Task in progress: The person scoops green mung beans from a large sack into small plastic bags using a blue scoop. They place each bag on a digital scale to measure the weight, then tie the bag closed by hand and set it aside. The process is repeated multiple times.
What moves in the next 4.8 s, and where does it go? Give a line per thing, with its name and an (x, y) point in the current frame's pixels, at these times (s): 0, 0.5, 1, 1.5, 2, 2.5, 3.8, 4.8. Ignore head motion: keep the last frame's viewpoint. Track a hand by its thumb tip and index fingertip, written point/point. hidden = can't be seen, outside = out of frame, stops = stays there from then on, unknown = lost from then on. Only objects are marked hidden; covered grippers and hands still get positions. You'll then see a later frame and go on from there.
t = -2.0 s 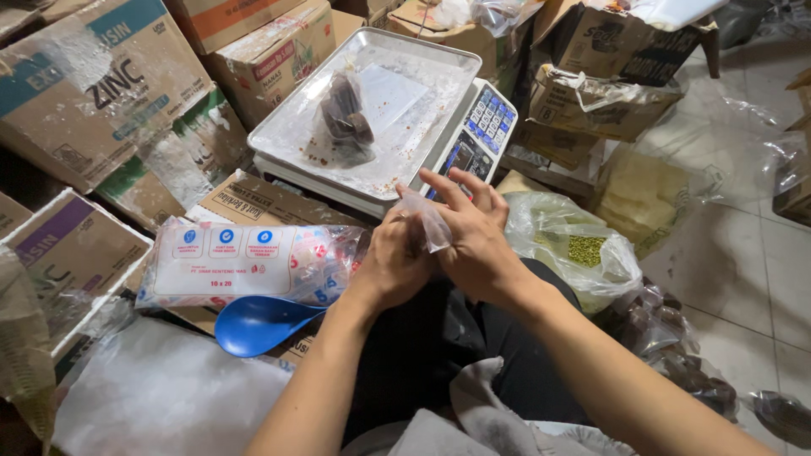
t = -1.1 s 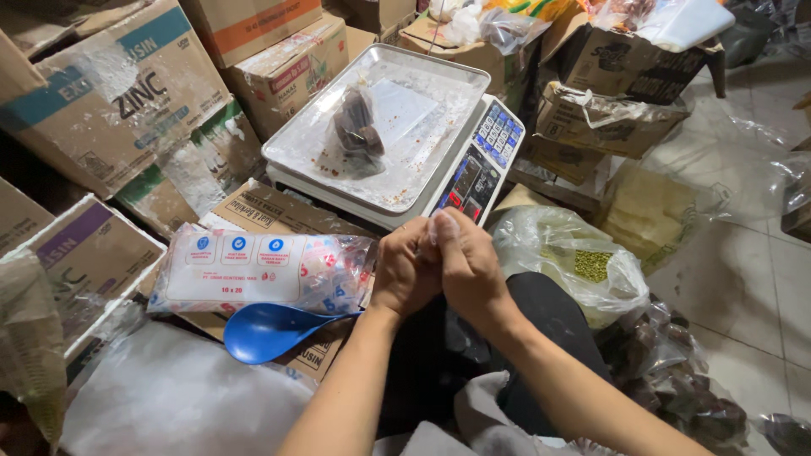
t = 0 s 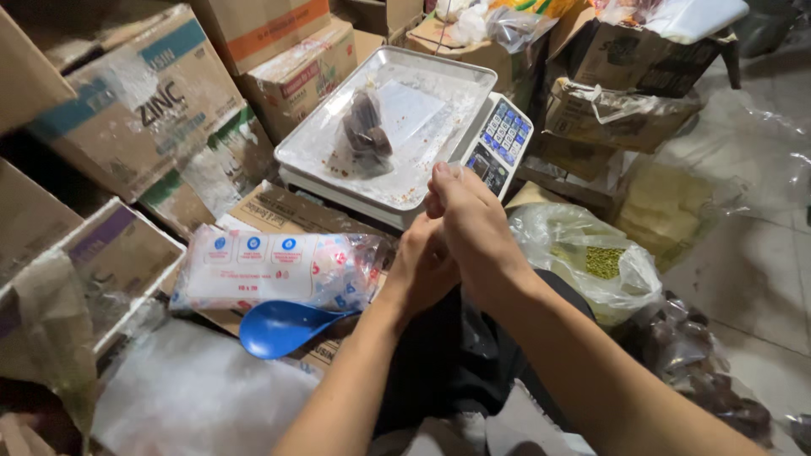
small plastic bag of mung beans: (437, 253) (440, 245) (444, 237) (462, 264) (484, 214) (446, 215) (449, 289) (455, 301)
left hand: (466, 246)/(465, 229) (451, 213)/(464, 208) (432, 251)/(434, 236) (461, 229)/(476, 222) (434, 187)/(437, 186) (430, 209)/(428, 215) (440, 251)/(448, 243) (442, 260)/(442, 251)
right hand: (440, 165)/(432, 187) (455, 234)/(422, 176) (473, 235)/(472, 233) (500, 192)/(466, 196) (420, 216)/(410, 221) (434, 245)/(441, 252) (456, 258)/(456, 247) (459, 264)/(458, 243)

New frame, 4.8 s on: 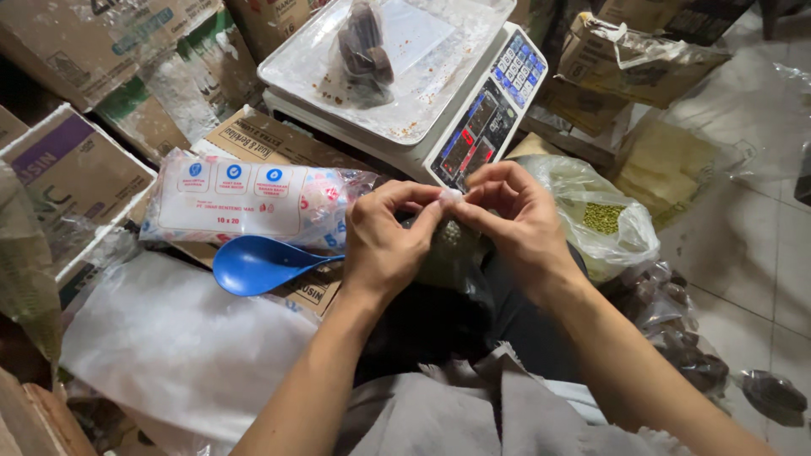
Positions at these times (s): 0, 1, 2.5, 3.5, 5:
small plastic bag of mung beans: (450, 247) (436, 259) (467, 219) (718, 357) hidden
left hand: (440, 203)/(440, 193) (437, 188)/(451, 162) (433, 145)/(447, 146) (771, 305)/(756, 310) outside/(810, 396)
right hand: (458, 208)/(458, 186) (449, 201)/(444, 200) (485, 174)/(480, 159) (742, 366)/(724, 345) outside

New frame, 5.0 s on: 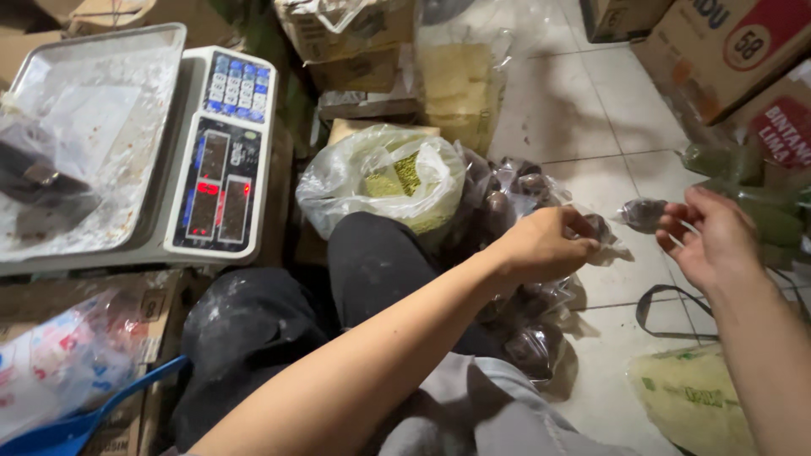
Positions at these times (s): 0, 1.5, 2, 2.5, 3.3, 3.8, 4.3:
small clear plastic bag for mung beans: hidden hidden hidden hidden (143, 265) (221, 226) (228, 248)
left hand: (600, 249)/(590, 239) (150, 313)/(89, 291) (84, 335)/(39, 318) (78, 341)/(87, 338) (45, 288)/(58, 292) (150, 269)/(143, 250) (250, 261)/(195, 249)
right hand: (690, 196)/(693, 193) (192, 254)/(190, 244) (116, 342)/(117, 341) (92, 357)/(110, 360) (179, 200)/(168, 204) (266, 175)/(277, 160) (238, 256)/(246, 248)

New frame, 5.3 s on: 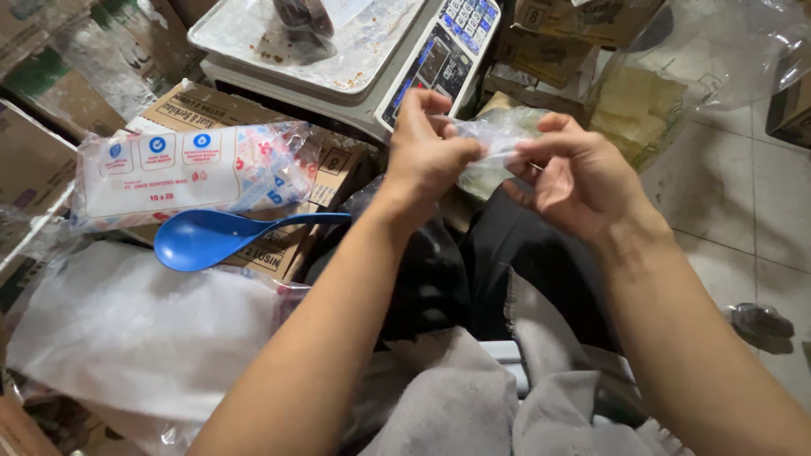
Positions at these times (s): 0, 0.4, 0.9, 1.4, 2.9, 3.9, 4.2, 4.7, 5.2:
small clear plastic bag for mung beans: (497, 139) (527, 148) (439, 148) (469, 135) hidden hidden hidden hidden (559, 127)
translucent plastic scoop: hidden hidden (527, 154) (545, 164) (584, 150) (543, 136) (562, 147) (613, 134) (680, 92)
large plastic sack of mung beans: (507, 165) (507, 165) (507, 165) (565, 98) (573, 110) (570, 123) (571, 136) (576, 142) (592, 165)
left hand: (468, 138)/(440, 106) (510, 131)/(515, 126) (506, 139)/(497, 132) (535, 137)/(534, 135) (548, 30)/(526, 51) (550, 36)/(545, 45) (540, 58)/(535, 55) (532, 71)/(536, 62) (602, 79)/(599, 92)
right hand: (530, 143)/(533, 130) (509, 154)/(514, 122) (533, 166)/(533, 166) (536, 141)/(540, 161) (580, 134)/(656, 124) (549, 155)/(549, 163) (582, 159)/(574, 160) (666, 139)/(650, 138) (762, 86)/(742, 84)

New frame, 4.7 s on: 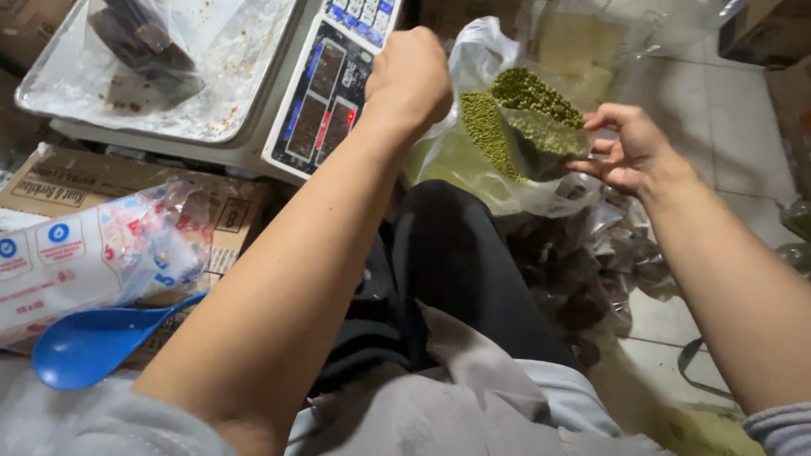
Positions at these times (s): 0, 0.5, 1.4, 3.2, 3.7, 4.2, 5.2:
small clear plastic bag for mung beans: hidden (471, 141) (563, 113) (539, 143) (530, 149) (483, 164) (339, 175)
translucent plastic scoop: (539, 120) (591, 76) (687, 41) hidden (658, 51) (571, 97) (425, 143)
left hand: (427, 80)/(431, 67) (501, 79)/(500, 95) (589, 88)/(567, 69) (578, 93)/(562, 43) (566, 105)/(545, 45) (512, 93)/(490, 46) (318, 55)/(340, 24)
right hand: (591, 122)/(579, 118) (672, 63)/(656, 57) outside unknown

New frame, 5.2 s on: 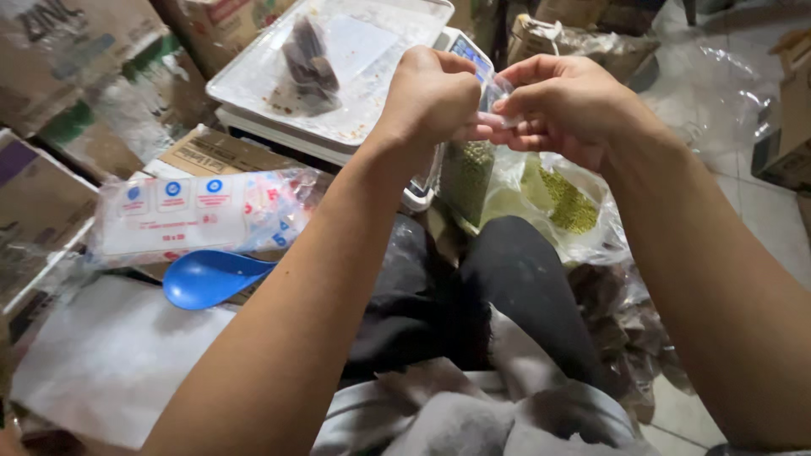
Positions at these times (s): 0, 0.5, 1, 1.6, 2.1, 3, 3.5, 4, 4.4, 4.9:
small clear plastic bag for mung beans: (469, 171) (357, 49) (297, 40) (288, 52) (277, 48) (277, 48) (277, 48) (300, 51) (322, 61) (320, 61)
blue plastic spoon: (213, 277) (213, 277) (213, 277) (213, 277) (213, 277) (236, 277) (295, 120) outside outside outside
left hand: (469, 90)/(482, 74) outside (286, 1)/outside (284, 13)/outside (263, 54)/(266, 28) (230, 102)/(234, 81) (225, 89)/(221, 66) (304, 54)/(257, 0) (327, 38)/outside (324, 52)/outside
right hand: (498, 106)/(500, 81) outside outside (411, 10)/(405, 4) (381, 59)/(374, 51) (282, 257)/(285, 250) (391, 95)/(386, 100) outside outside outside

